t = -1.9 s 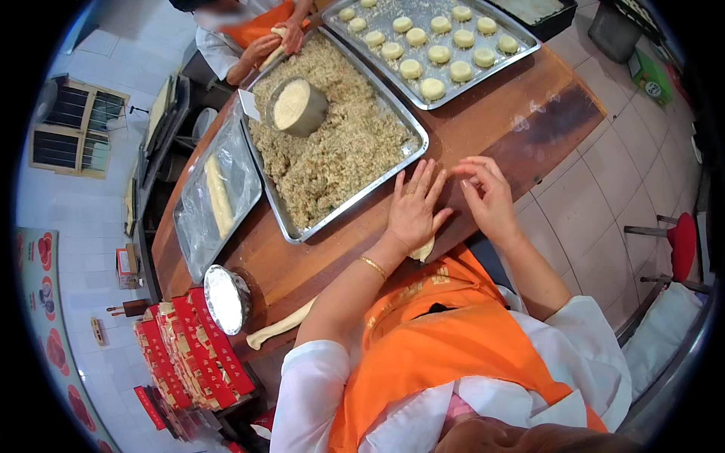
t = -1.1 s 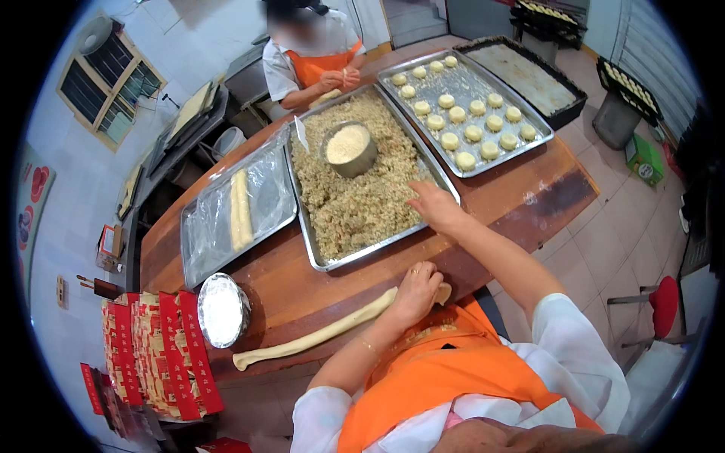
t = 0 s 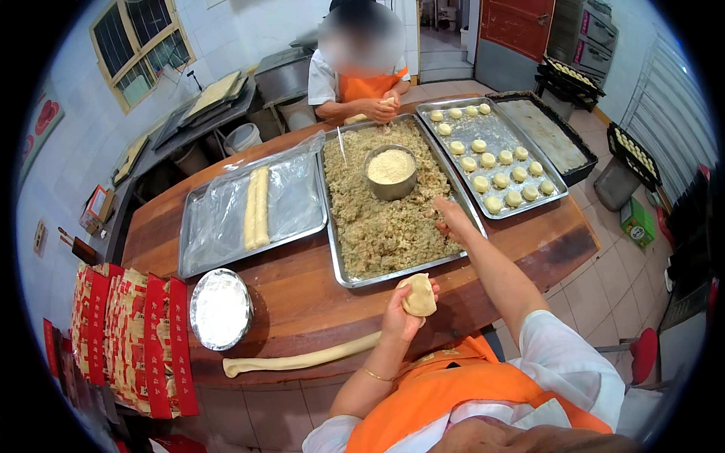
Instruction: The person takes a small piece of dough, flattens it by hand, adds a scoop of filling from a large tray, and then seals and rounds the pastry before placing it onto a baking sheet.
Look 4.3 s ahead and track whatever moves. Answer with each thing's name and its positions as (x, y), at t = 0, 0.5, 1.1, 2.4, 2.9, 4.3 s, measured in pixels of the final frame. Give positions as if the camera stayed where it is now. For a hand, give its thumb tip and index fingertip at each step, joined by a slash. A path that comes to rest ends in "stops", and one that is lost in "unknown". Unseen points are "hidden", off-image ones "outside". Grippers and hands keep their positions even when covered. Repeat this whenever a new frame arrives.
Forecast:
small dough piece (round pastry): (418, 296) (415, 295) (403, 277) (411, 230) (403, 235) (414, 239)
scoop of brownish filling: (441, 222) hidden hidden (414, 229) (403, 234) (414, 238)
left hand: (407, 286)/(421, 275) (404, 285)/(417, 273) (391, 268)/(403, 256) (404, 224)/(411, 217) (383, 219)/(396, 213) (394, 229)/(411, 221)
right hand: (437, 195)/(427, 204) (432, 196)/(432, 213) (439, 184)/(436, 203) (418, 230)/(419, 221) (425, 221)/(416, 221) (420, 236)/(412, 228)

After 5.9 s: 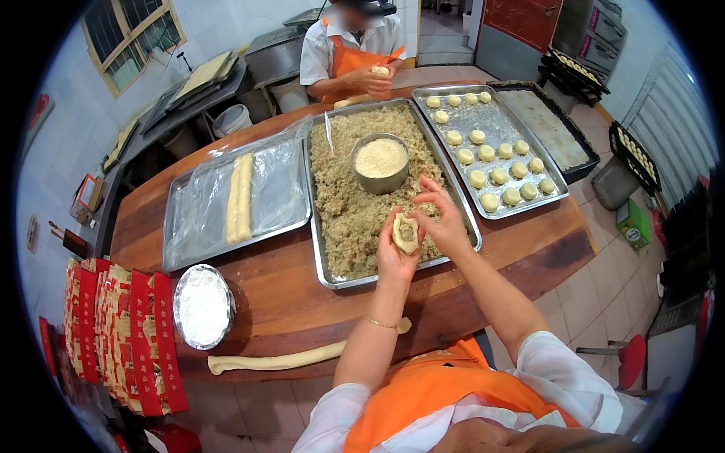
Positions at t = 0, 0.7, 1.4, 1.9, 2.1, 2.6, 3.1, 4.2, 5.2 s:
small dough piece (round pastry): (406, 233) (405, 237) (403, 247) (404, 240) (406, 248) (413, 240) (422, 232) (427, 240) (424, 255)
left hand: (381, 220)/(399, 211) (388, 221)/(406, 215) (390, 231)/(402, 230) (388, 229)/(404, 227) (389, 233)/(401, 233) (393, 230)/(413, 219) (395, 221)/(422, 214) (400, 234)/(431, 232) (406, 251)/(423, 236)
right hand: (415, 215)/(413, 201) (405, 234)/(396, 214) (402, 249)/(392, 223) (405, 246)/(392, 219) (402, 257)/(387, 230) (397, 258)/(390, 227) (410, 229)/(399, 216) (426, 221)/(400, 223) (426, 234)/(389, 236)

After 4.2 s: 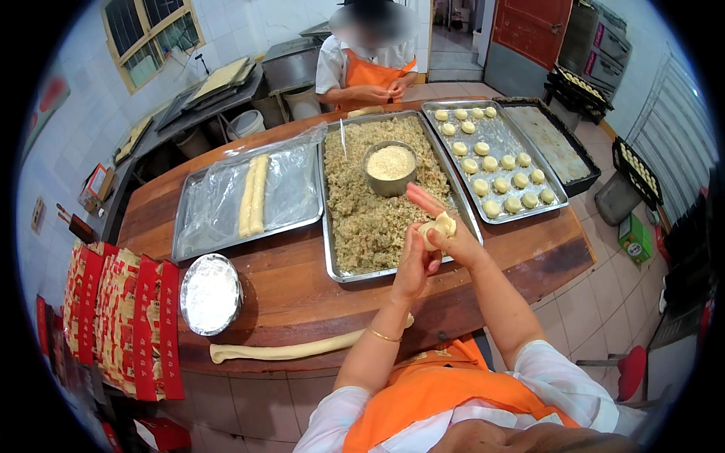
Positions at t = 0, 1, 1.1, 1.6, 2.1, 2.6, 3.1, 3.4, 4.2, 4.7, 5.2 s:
small dough piece (round pastry): (432, 234) (428, 256) (427, 255) (425, 262) (429, 271) (430, 277) (408, 269) (405, 269) (409, 281) (434, 296) (458, 307)
tiny dough scrap: hidden hidden hidden hidden hidden hidden (441, 238) (442, 236) hidden hidden (495, 269)
left hand: (407, 229)/(436, 230) (412, 244)/(429, 233) (411, 246)/(431, 236) (409, 252)/(433, 239) (415, 251)/(428, 238) (424, 262)/(432, 240) (394, 246)/(410, 233) (393, 250)/(412, 235) (394, 250)/(419, 245) (411, 269)/(429, 257) (456, 317)/(457, 288)
right hand: (432, 215)/(408, 217) (431, 225)/(397, 228) (431, 225)/(399, 229) (438, 227)/(402, 242) (440, 231)/(400, 246) (440, 232)/(400, 247) (428, 247)/(432, 237) (433, 247)/(434, 240) (434, 270)/(437, 263) (439, 293)/(436, 282) (480, 284)/(481, 278)

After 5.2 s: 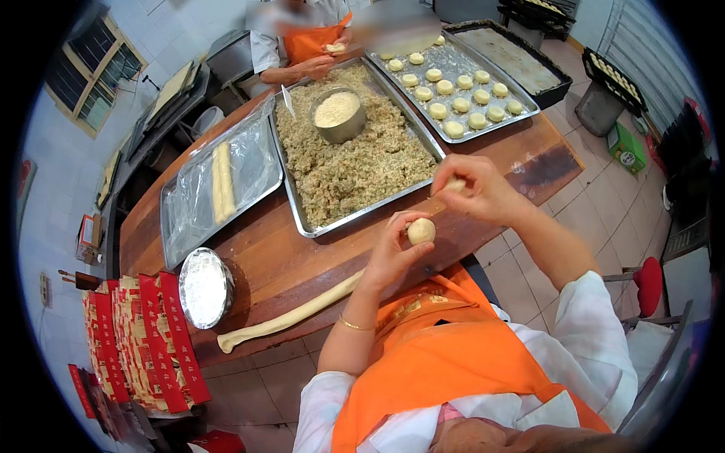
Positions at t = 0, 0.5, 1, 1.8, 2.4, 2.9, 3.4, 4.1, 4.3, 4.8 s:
small dough piece (round pastry): (421, 232) (433, 244) (435, 242) (436, 239) (435, 243) (426, 245) (412, 228) (415, 225) (418, 227) (408, 230)
tiny dough scrap: (455, 183) (465, 199) (472, 209) stops
left hand: (433, 246)/(427, 215) (428, 255)/(423, 232) (431, 224)/(424, 200) (419, 217)/(414, 199) (421, 221)/(418, 197) (411, 217)/(408, 202) (380, 218)/(410, 215) (398, 220)/(417, 214) (400, 221)/(413, 215) (388, 227)/(413, 214)
right hand: (444, 203)/(442, 196) (464, 226)/(462, 219) (447, 252)/(447, 235) (427, 254)/(430, 231) (449, 238)/(451, 217) (465, 239)/(466, 218) (435, 244)/(432, 213) (422, 246)/(409, 205) (423, 247)/(407, 206) (425, 256)/(413, 206)

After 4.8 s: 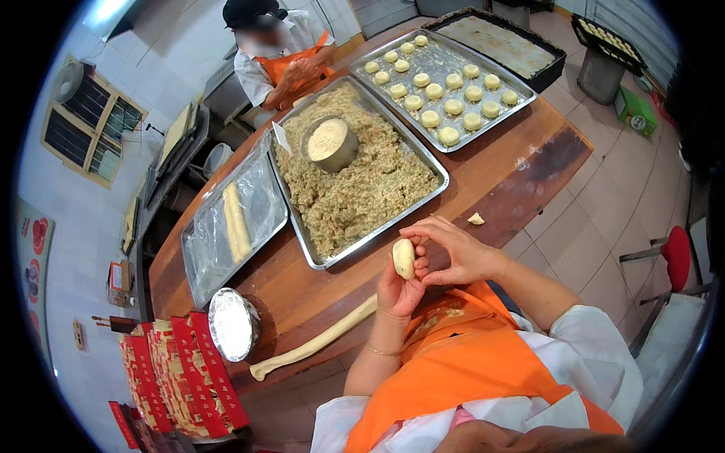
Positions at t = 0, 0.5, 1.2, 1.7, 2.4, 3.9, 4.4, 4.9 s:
small dough piece (round pastry): (404, 258) (414, 252) (419, 251) (444, 152) (441, 140) (412, 272) (405, 272) (397, 273)
left hand: (388, 255)/(412, 236) (403, 253)/(407, 239) (417, 247)/(410, 238) (404, 236)/(405, 228) (398, 234)/(405, 229) (399, 264)/(412, 235) (383, 277)/(405, 240) (376, 279)/(425, 246)
right hand: (426, 280)/(407, 233) (429, 265)/(413, 227) (432, 261)/(413, 234) (457, 150)/(431, 148) (458, 125)/(424, 135) (397, 293)/(383, 256) (380, 288)/(370, 265) (383, 270)/(373, 258)

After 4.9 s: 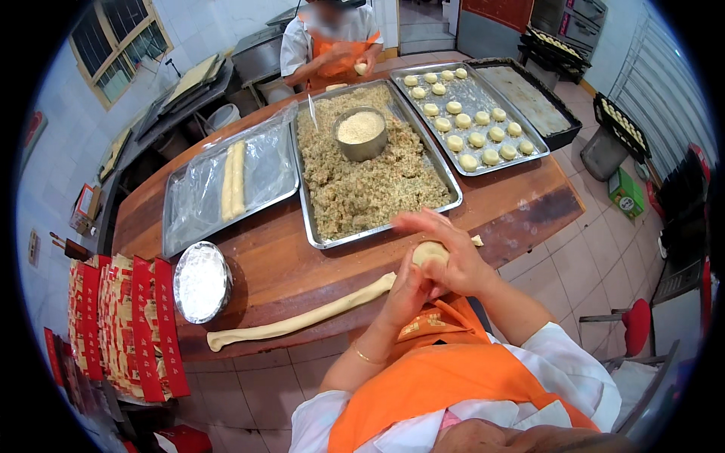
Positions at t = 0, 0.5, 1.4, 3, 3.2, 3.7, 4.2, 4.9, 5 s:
small dough piece (round pastry): (429, 256) (428, 267) (429, 271) (431, 266) (429, 267) (429, 268) (431, 272) (437, 277) (440, 280)
left hand: (397, 263)/(440, 246) (399, 264)/(434, 246) (403, 270)/(429, 247) (413, 259)/(441, 252) (410, 260)/(438, 251) (404, 258)/(436, 248) (411, 256)/(437, 251) (446, 285)/(449, 258) (456, 298)/(452, 260)
right hand: (419, 250)/(404, 240) (412, 260)/(399, 253) (417, 262)/(395, 256) (441, 267)/(446, 255) (447, 265)/(450, 254) (448, 271)/(449, 264) (449, 287)/(452, 272) (457, 289)/(460, 281) (460, 288)/(461, 281)

